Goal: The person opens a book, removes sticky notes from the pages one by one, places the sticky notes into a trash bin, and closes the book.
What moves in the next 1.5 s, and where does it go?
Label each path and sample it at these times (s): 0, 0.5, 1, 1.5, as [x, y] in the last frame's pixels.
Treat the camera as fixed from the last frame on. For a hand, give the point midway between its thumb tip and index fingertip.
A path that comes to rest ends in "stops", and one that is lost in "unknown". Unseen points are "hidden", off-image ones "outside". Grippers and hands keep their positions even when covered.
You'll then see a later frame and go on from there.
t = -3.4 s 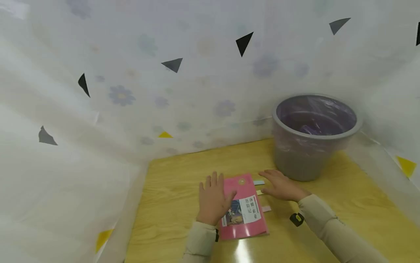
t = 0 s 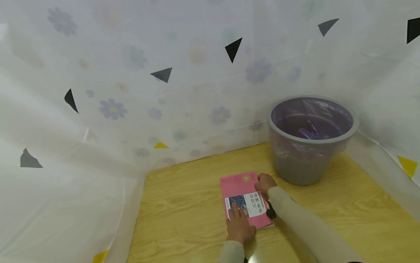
left hand: [250, 217] [250, 214] [252, 201] [254, 206]
right hand: [259, 184] [258, 181] [246, 179] [240, 193]

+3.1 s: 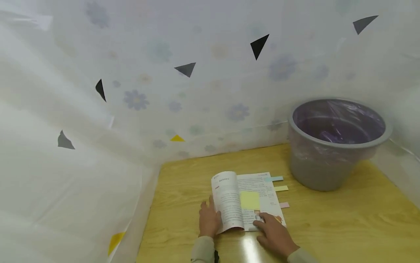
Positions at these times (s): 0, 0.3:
left hand: [215, 202] [227, 208]

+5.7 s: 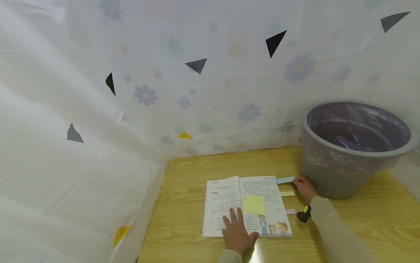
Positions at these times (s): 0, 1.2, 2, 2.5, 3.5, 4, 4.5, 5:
light blue sticky tab: [284, 180] [327, 147] [369, 137] [364, 140] hidden hidden hidden hidden
right hand: [295, 182] [349, 156] [392, 144] [384, 146] [373, 145] [375, 147] [330, 166] [269, 199]

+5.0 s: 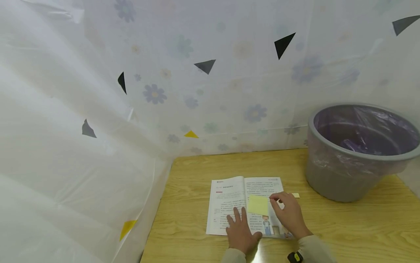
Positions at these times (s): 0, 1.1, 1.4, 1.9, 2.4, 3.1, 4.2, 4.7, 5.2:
right hand: [273, 199] [264, 203] [265, 204] [265, 204] [263, 204] [267, 205] [268, 199] stops

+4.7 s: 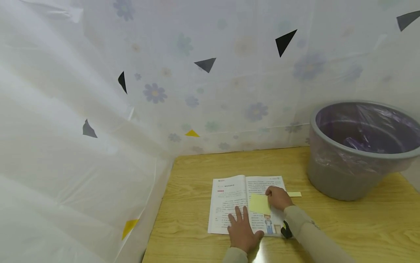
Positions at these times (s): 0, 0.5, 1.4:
yellow square sticky note: [260, 204] [260, 203] [261, 189]
right hand: [270, 196] [270, 195] [269, 177]

